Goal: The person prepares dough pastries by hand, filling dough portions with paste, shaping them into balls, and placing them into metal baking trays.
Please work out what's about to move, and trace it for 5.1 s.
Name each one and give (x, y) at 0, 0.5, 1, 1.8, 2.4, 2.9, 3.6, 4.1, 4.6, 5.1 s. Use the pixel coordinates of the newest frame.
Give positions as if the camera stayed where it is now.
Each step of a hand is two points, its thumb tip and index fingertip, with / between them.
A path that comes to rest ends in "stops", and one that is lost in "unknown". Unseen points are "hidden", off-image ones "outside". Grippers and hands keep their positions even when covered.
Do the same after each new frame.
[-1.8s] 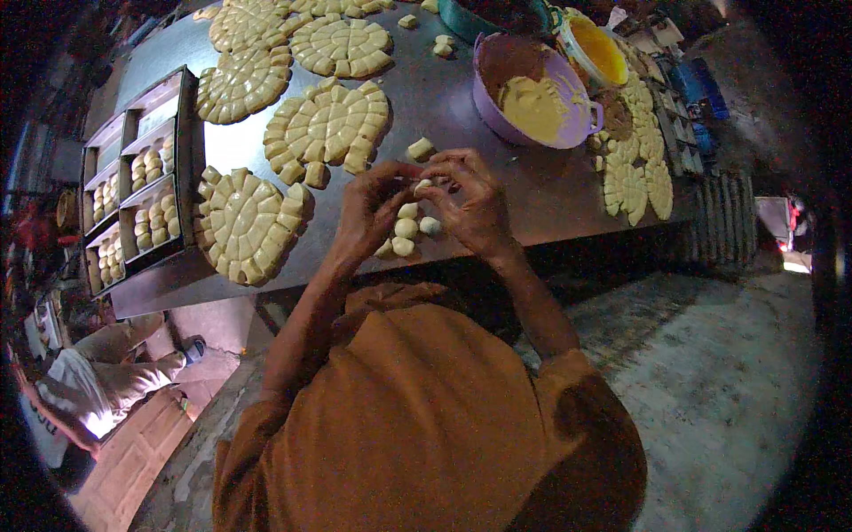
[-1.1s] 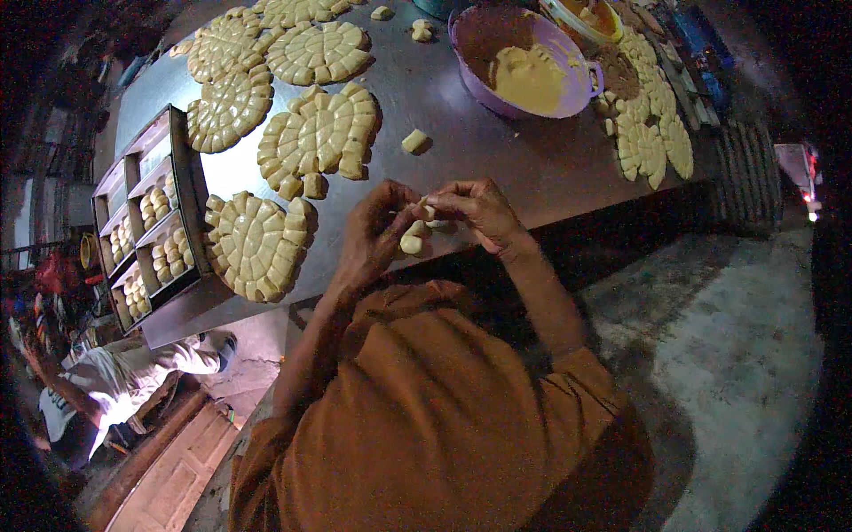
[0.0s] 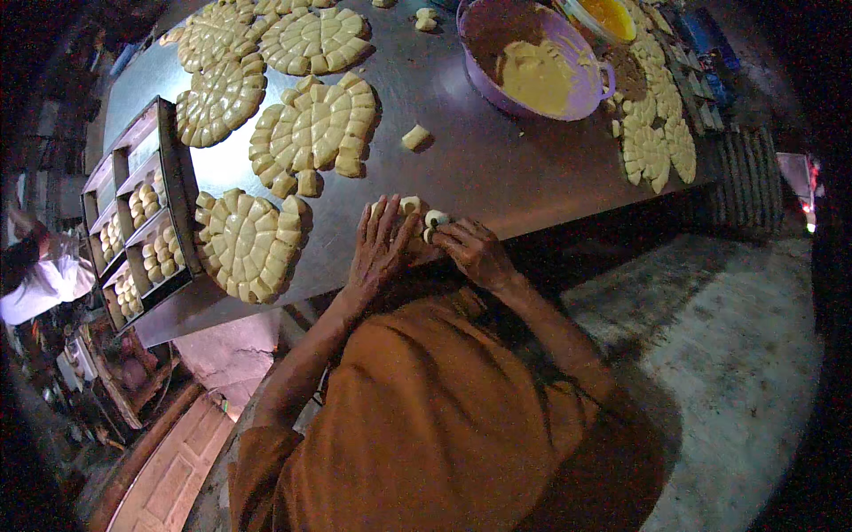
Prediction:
dough piece for chocolate bun: (415, 137) (409, 140) (431, 52) outside outside outside (479, 1) (422, 116) (404, 164) (366, 184)
left hand: (415, 247)/(417, 209) (405, 245)/(390, 207) (434, 187)/(429, 172) (262, 248)/(263, 234) (268, 277)/(267, 260) (280, 238)/(285, 223) (445, 54)/(447, 52) (396, 150)/(415, 144) (375, 189)/(393, 189) (348, 184)/(351, 179)
right hand: (448, 248)/(436, 237) (422, 152)/(399, 137) (414, 234)/(411, 234) outside outside outside (500, 36)/outside (453, 151)/(419, 81) (437, 191)/(425, 121) (400, 208)/(384, 191)

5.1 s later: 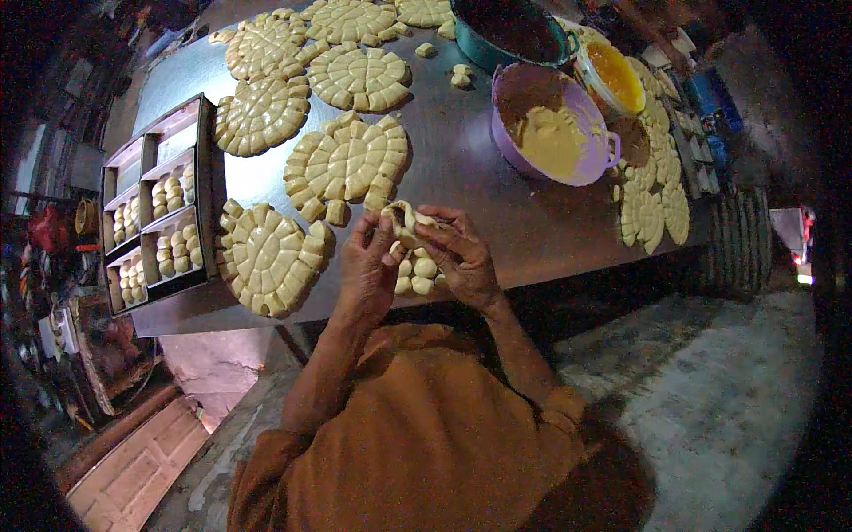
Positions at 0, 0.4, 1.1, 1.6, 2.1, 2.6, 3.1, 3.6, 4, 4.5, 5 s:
dough piece for chocolate bun: (405, 222) (404, 240) (399, 252) (398, 233) (410, 227) (420, 239) (428, 244) (440, 245) (453, 253) (456, 243) (458, 250)
cluster of dough balls: (417, 271) (417, 271) (417, 271) (417, 271) (417, 271) (417, 271) (417, 271) (417, 271) (417, 271) (417, 271) (446, 269)
left hand: (385, 219)/(385, 214) (392, 241)/(389, 228) (390, 234)/(410, 234) (392, 244)/(393, 218) (404, 226)/(410, 218) (418, 245)/(419, 231) (422, 244)/(429, 237) (439, 245)/(434, 240) (458, 260)/(455, 225) (411, 244)/(413, 223) (439, 264)/(447, 250)
right hand: (426, 247)/(415, 230) (427, 265)/(412, 232) (431, 252)/(423, 248) (405, 254)/(413, 221) (426, 237)/(426, 225) (440, 261)/(425, 246) (439, 266)/(433, 240) (450, 243)/(446, 237) (466, 254)/(462, 225) (463, 246)/(461, 238) (461, 254)/(458, 244)

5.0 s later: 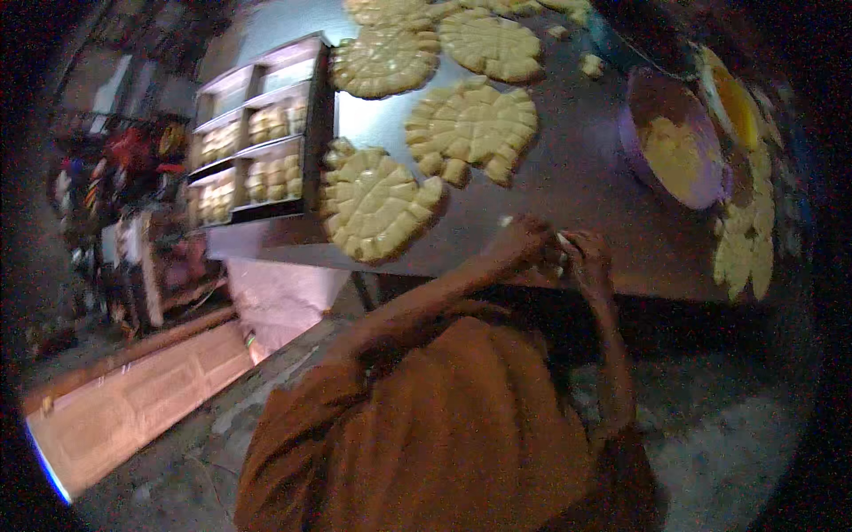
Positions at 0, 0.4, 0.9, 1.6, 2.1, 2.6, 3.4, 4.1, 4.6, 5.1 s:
cluster of dough balls: (549, 255) (539, 251) (531, 250) (532, 259) (452, 187) (284, 70) (292, 75) (306, 80) (295, 80) (283, 81)
left hand: (542, 249)/(552, 237) (512, 251)/(534, 207) (510, 271)/(522, 218) (508, 253)/(519, 235) (433, 192)/(446, 211) (289, 86)/(294, 69) (294, 92)/(294, 59) (309, 94)/(308, 64) (292, 92)/(293, 62) (279, 95)/(280, 69)
right hand: (566, 245)/(565, 233) (538, 282)/(560, 220) (518, 276)/(535, 227) (526, 262)/(534, 229) (468, 210)/(458, 198) (292, 84)/(291, 65) (318, 77)/(309, 61) (322, 85)/(309, 71) (323, 81)/(309, 67) (288, 95)/(284, 70)

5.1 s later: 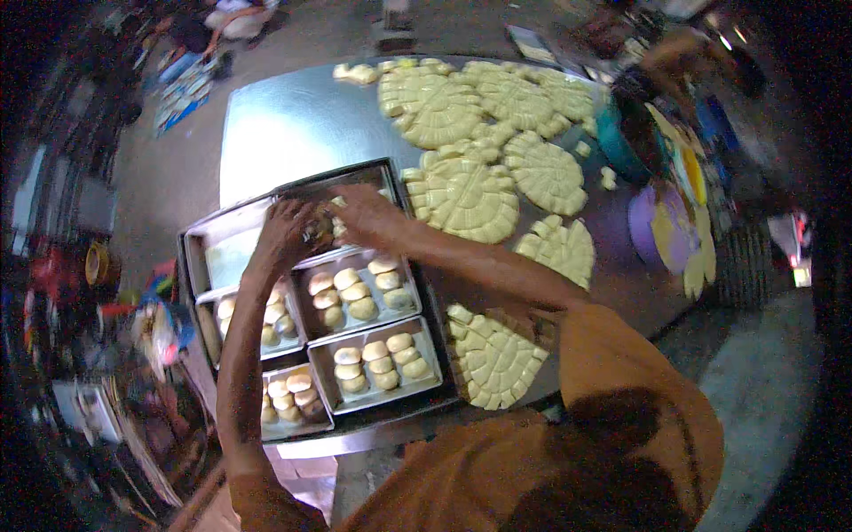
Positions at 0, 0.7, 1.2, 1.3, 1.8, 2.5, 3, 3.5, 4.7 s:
cluster of dough balls: (330, 223) (348, 215) stops
dough piece for custard bun: hidden hidden (539, 190) (550, 197) (601, 345) (614, 340) (620, 345) (624, 345) (668, 327)
dough piece for custard bun: hidden hidden hidden hidden hidden hidden hidden (628, 326) (615, 278)
small dough scrap: hidden hidden hidden hidden hidden (631, 305) (659, 284) stops
left hand: (319, 241)/(314, 203) (459, 343)/(458, 337) (596, 354)/(587, 353) (601, 345)/(593, 342) (613, 343)/(608, 341) (621, 344)/(611, 330) (631, 353)/(613, 323) (629, 352)/(624, 341) (685, 324)/(682, 311)
right hand: (337, 242)/(324, 205) (591, 229)/(593, 221) (538, 189)/(550, 171) (552, 197)/(548, 187) (602, 350)/(595, 341) (638, 309)/(645, 298) (634, 330)/(632, 314) (646, 330)/(644, 319) (666, 322)/(660, 307)

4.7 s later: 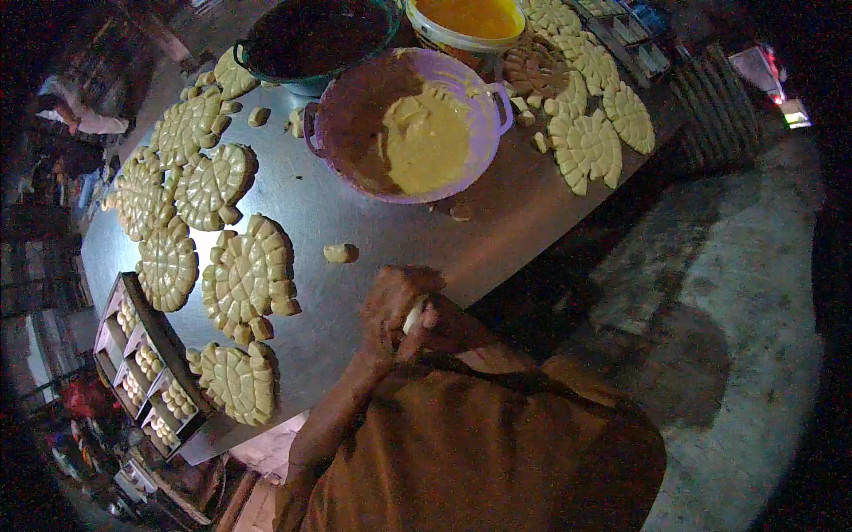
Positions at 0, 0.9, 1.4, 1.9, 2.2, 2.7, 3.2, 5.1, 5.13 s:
dough piece for custard bun: (414, 317) (449, 169) (458, 162) (365, 215) (314, 303) (314, 357) (307, 432) (318, 409) (320, 407)
left hand: (436, 310)/(431, 282) (299, 326)/(305, 318) (301, 320)/(306, 314) (342, 303)/(362, 287) (321, 312)/(341, 286) (311, 341)/(311, 324) (308, 403)/(319, 385) (333, 392)/(332, 381) (334, 390)/(334, 380)
right hand: (436, 297)/(421, 272) (453, 177)/(462, 166) (468, 164)/(464, 167) (396, 222)/(355, 191) (353, 300)/(319, 230) (350, 340)/(327, 335) (339, 387)/(323, 382) (333, 381)/(336, 372) (334, 377)/(338, 369)

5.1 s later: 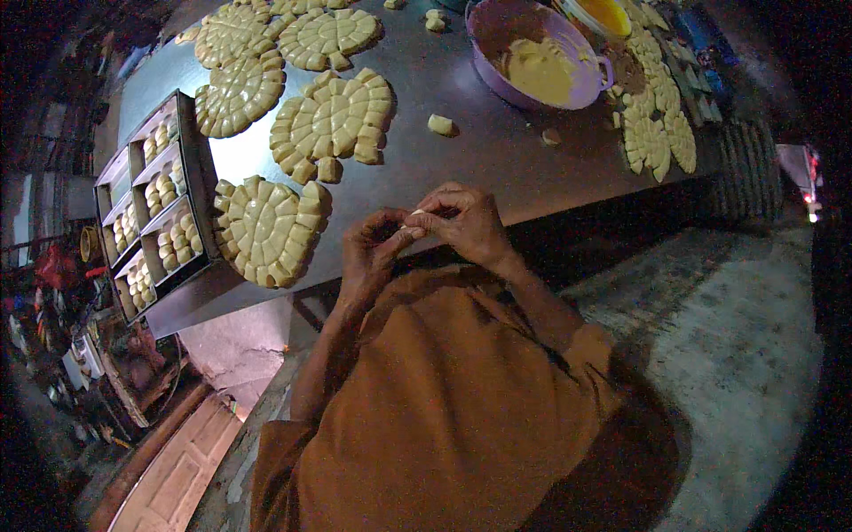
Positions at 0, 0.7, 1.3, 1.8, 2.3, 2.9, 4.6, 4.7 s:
dough piece for custard bun: (414, 223) (434, 224) (426, 226) (421, 196) (424, 193) hidden hidden hidden
dough piece for custard bun: (441, 125) (441, 125) (441, 125) (441, 125) (437, 121) hidden (512, 98) (505, 104)
left hand: (416, 228)/(416, 222) (423, 224)/(412, 210) (421, 232)/(384, 186) (340, 227)/(330, 210) (361, 203)/(357, 192) (531, 146)/(511, 136) (472, 124)/(481, 125) (462, 132)/(470, 133)
right hand: (416, 220)/(420, 215) (430, 217)/(435, 224) (428, 227)/(421, 211) (432, 213)/(418, 202) (440, 143)/(431, 124) (558, 155)/(499, 155) (513, 119)/(506, 77) (507, 126)/(500, 85)

